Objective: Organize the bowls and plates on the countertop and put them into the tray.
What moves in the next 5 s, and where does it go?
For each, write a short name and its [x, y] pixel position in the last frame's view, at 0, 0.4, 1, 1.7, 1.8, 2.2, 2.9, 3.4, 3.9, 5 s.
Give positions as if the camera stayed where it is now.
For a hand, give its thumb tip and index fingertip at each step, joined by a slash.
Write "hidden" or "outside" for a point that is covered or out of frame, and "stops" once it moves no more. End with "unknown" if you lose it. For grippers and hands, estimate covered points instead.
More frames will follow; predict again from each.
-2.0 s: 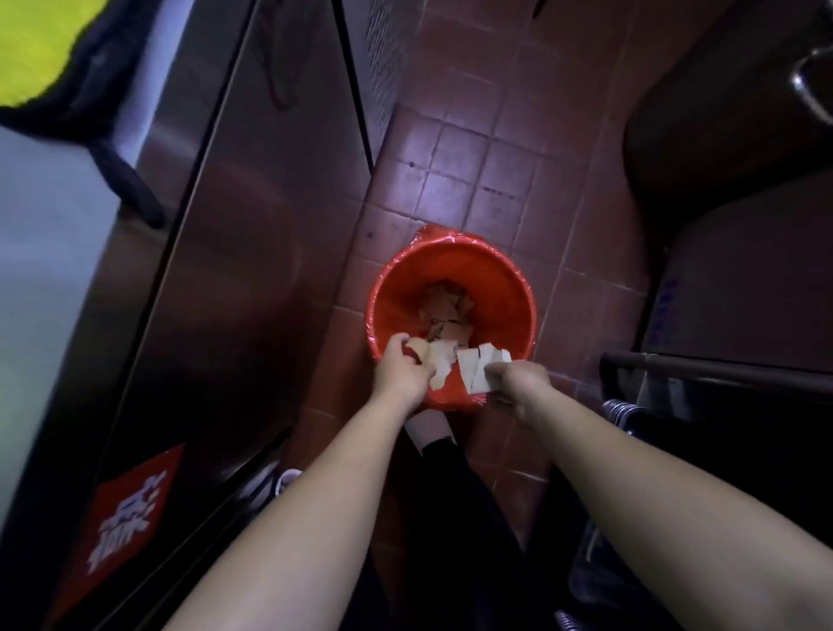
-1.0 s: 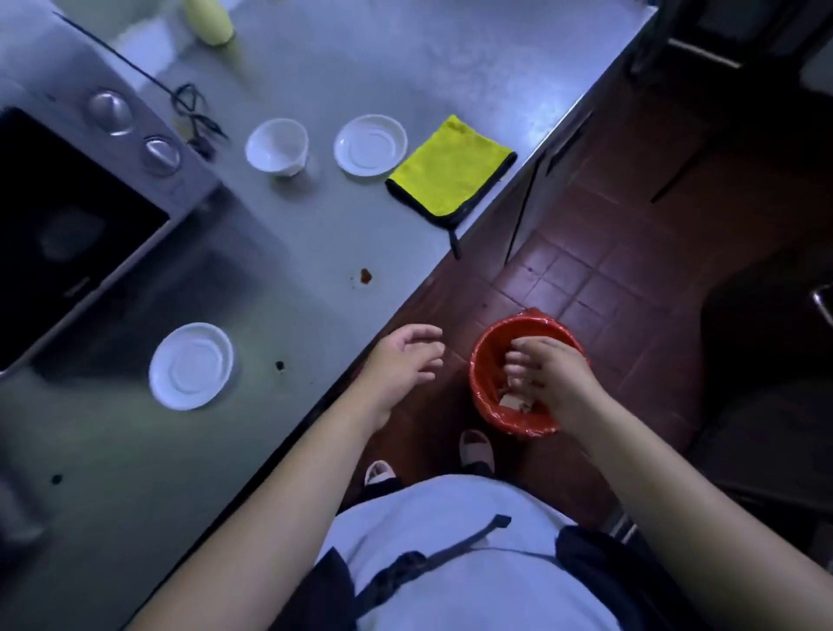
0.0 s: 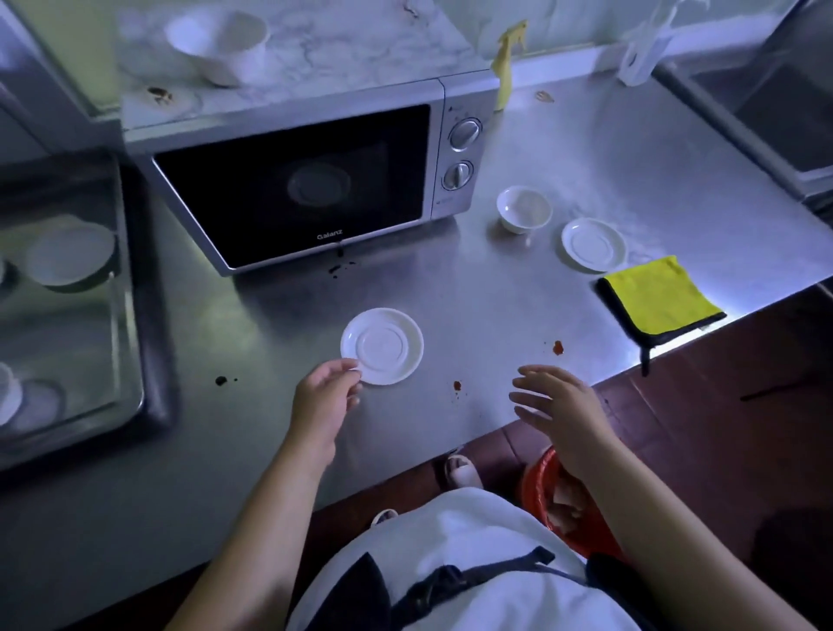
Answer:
white saucer: [381, 346] [384, 344] [447, 306] [495, 306] [490, 307] [450, 320] outside outside outside [56, 367]
white saucer: [594, 245] [594, 245] [594, 245] [591, 249] [599, 247] [550, 284] [158, 525] outside outside [46, 363]
left hand: [354, 376]/[356, 367] [365, 374]/[347, 379] [420, 325]/[409, 315] [465, 320]/[453, 311] [461, 322]/[447, 313] [419, 340]/[413, 325] outside outside outside outside
right hand: [529, 383]/[517, 374] [510, 319]/[498, 317] [580, 255]/[598, 241] [628, 240]/[621, 237] [636, 238]/[628, 235] [590, 289]/[590, 279] [205, 502]/[187, 502] outside [10, 414]/outside [67, 371]/[62, 352]

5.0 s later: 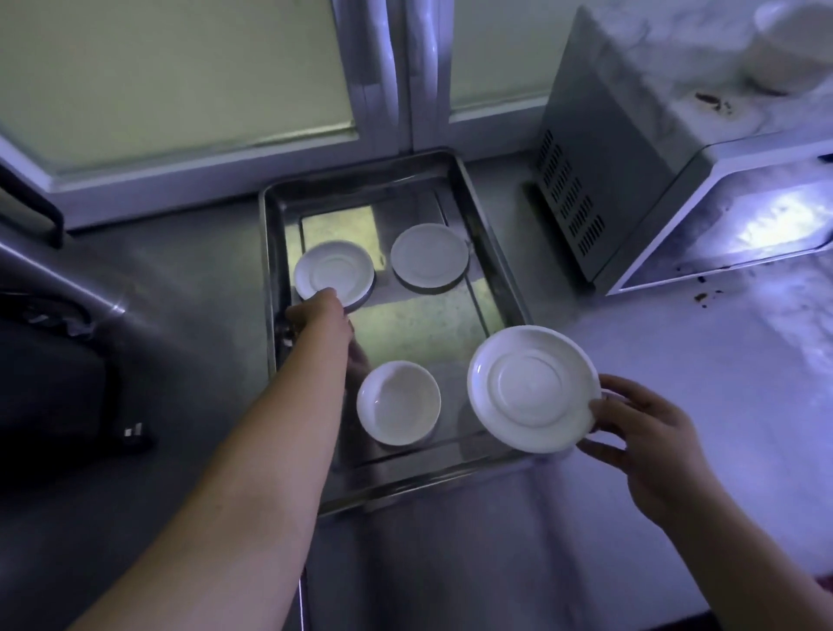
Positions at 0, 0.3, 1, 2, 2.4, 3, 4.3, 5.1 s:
white saucer: [532, 392] [538, 403] [564, 413] [557, 400] [558, 401] [594, 377] hidden hidden
white saucer: [534, 388] [540, 399] [566, 409] [559, 397] [559, 399] [594, 374] [462, 408] [463, 384]
white saucer: [335, 273] [332, 274] [332, 274] [336, 284] [340, 282] [462, 351] hidden hidden
white saucer: [429, 255] [429, 255] [433, 250] [338, 277] [340, 275] [462, 345] hidden hidden
small white bowl: [398, 402] [398, 402] [398, 402] [398, 402] [398, 402] [398, 402] [367, 430] [368, 416]
left hand: [334, 291]/[314, 303] [397, 279]/[393, 285] [407, 277]/[403, 272] [365, 312]/[335, 242] [373, 296]/[341, 236] [493, 388]/[483, 311] [391, 473]/[367, 386] [413, 392]/[398, 340]
right hand: [590, 406]/[582, 384] [593, 422]/[587, 399] [621, 437]/[615, 412] [609, 423]/[601, 401] [608, 423]/[602, 402] [648, 406]/[643, 386] [435, 458]/[435, 363] [477, 428]/[494, 367]

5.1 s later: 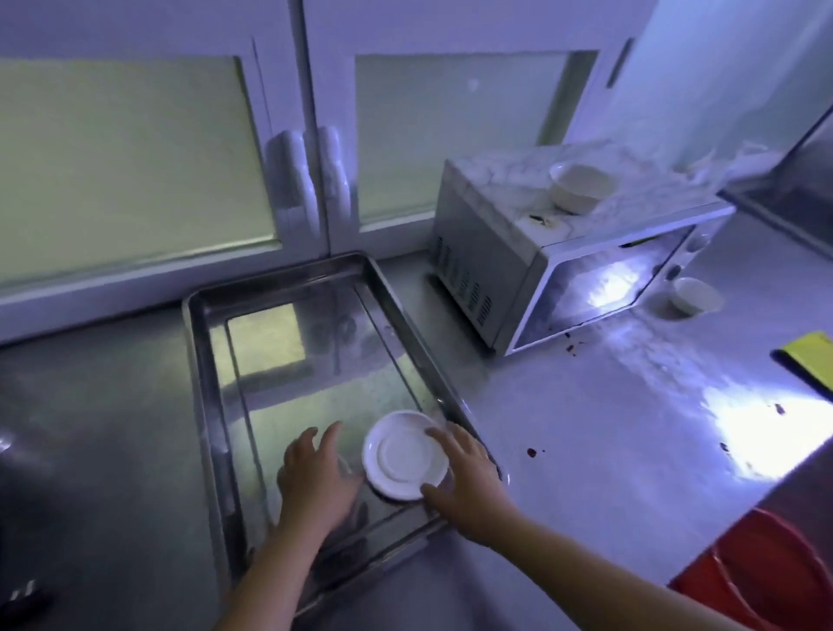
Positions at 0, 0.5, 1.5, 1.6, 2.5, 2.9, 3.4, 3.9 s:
small white bowl: [581, 187] [581, 187] [585, 188] [594, 185] [666, 297] [597, 515] outside [301, 501]
small white bowl: [695, 297] [695, 297] [695, 297] [695, 297] [694, 347] [664, 429] [539, 569] [430, 490]
left hand: [359, 467]/[338, 420] [529, 396]/[544, 387] [576, 194]/[561, 190] [585, 192]/[573, 184] [647, 313]/[644, 285] [575, 561]/[561, 529] outside [271, 550]/[265, 518]
right hand: [422, 486]/[427, 428] [648, 427]/[640, 410] [719, 311]/[713, 317] [714, 303]/[705, 314] [710, 368]/[705, 368] [689, 450]/[687, 451] [573, 574]/[569, 584] [459, 496]/[457, 502]

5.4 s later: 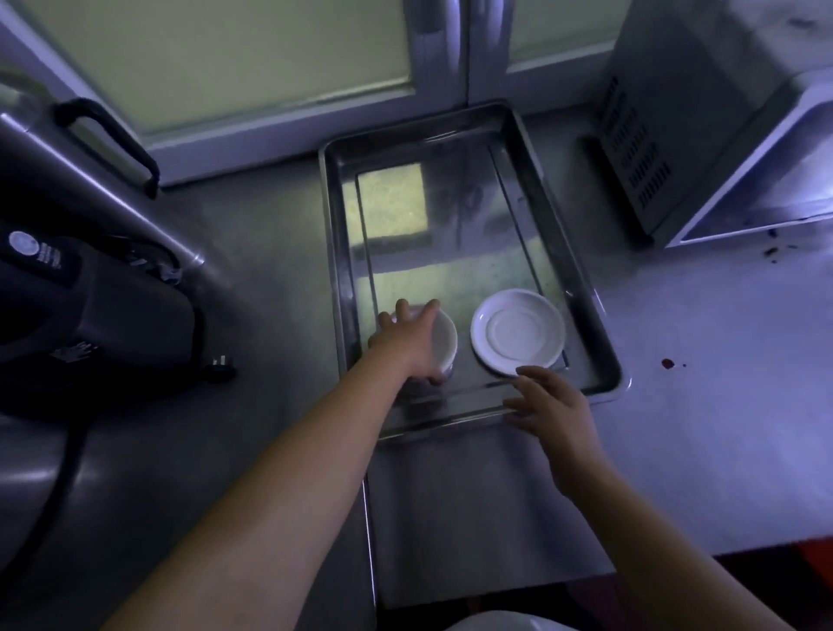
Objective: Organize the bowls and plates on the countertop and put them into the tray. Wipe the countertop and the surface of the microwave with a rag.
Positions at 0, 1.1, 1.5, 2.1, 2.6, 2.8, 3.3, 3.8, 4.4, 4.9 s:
small white bowl: [424, 347] [451, 400] [424, 350] [429, 357] hidden hidden hidden hidden hidden hidden
small white bowl: [424, 343] [433, 398] [424, 346] [429, 351] hidden hidden hidden hidden hidden hidden
small white bowl: [424, 340] [419, 397] [424, 343] stops
left hand: [441, 383]/[438, 306] [449, 482]/[432, 332] [450, 390]/[425, 305] [470, 378]/[439, 293] outside outside outside outside outside outside
right hand: [518, 380]/[514, 373] [453, 416]/[432, 358] [546, 399]/[542, 384] [693, 544]/[679, 519] outside outside outside outside outside outside

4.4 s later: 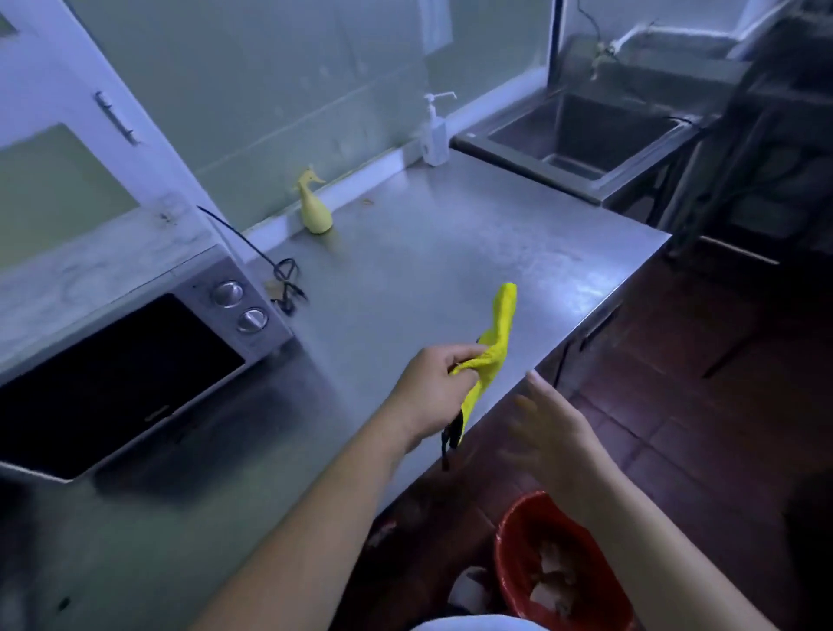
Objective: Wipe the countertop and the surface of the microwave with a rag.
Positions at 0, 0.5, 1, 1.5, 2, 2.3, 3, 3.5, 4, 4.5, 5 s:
yellow rag with black trim: [483, 364] [405, 521] [389, 538] [463, 476] [381, 436] [381, 427] [278, 384] [320, 492] [294, 529] [287, 461] [207, 434]
left hand: [472, 377]/[499, 355] [414, 590]/[415, 563] [265, 576]/[279, 603] [220, 553]/[205, 533] [198, 568]/[165, 559] [200, 573]/[168, 563] [199, 572]/[164, 562] [199, 571]/[166, 559] outside/[97, 624] outside outside
right hand: [516, 374]/[501, 378] [420, 495]/[392, 507] [382, 518]/[389, 518] [423, 445]/[456, 407] [350, 445]/[369, 410] [342, 445]/[364, 406] [251, 409]/[259, 376] [275, 525]/[299, 473] [241, 571]/[274, 511] [237, 468]/[265, 434] [154, 444]/[183, 417]

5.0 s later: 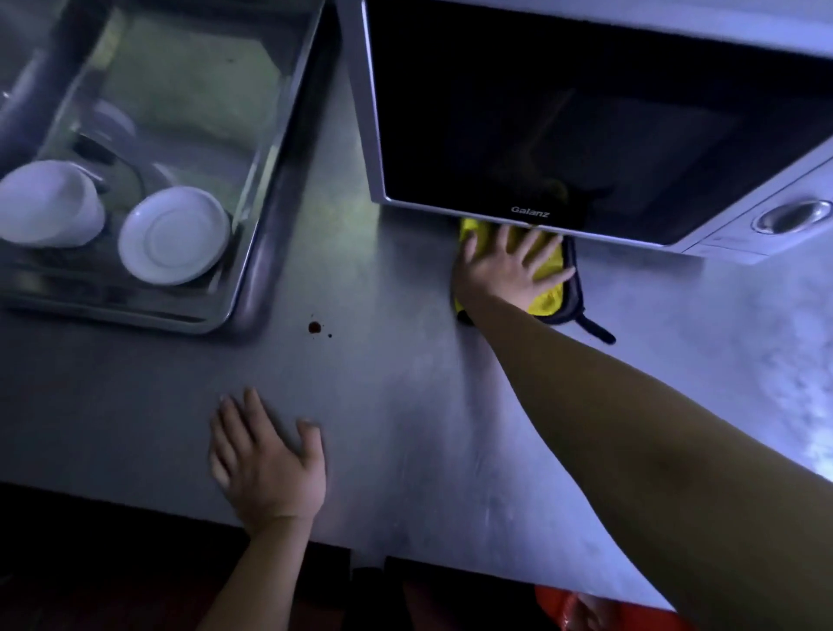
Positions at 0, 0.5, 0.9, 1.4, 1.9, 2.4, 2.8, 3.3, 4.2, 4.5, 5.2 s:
yellow rag with black trim: [518, 271] [454, 350] [497, 393] [337, 292] [320, 433] [347, 446] [341, 349] [361, 405] outside outside outside
left hand: [300, 426]/[244, 398] [300, 428]/[246, 399] [299, 425]/[248, 397] [303, 427]/[255, 395] [165, 457]/[157, 417] [192, 409]/[104, 368] [194, 416]/[104, 367] [192, 414]/[105, 367] [545, 141]/[638, 84] outside outside
right hand: [473, 235]/[508, 222] [418, 386]/[417, 334] [462, 443]/[478, 382] [282, 338]/[311, 282] [266, 505]/[294, 425] [279, 459]/[330, 412] [272, 345]/[331, 308] [333, 444]/[333, 392] unknown

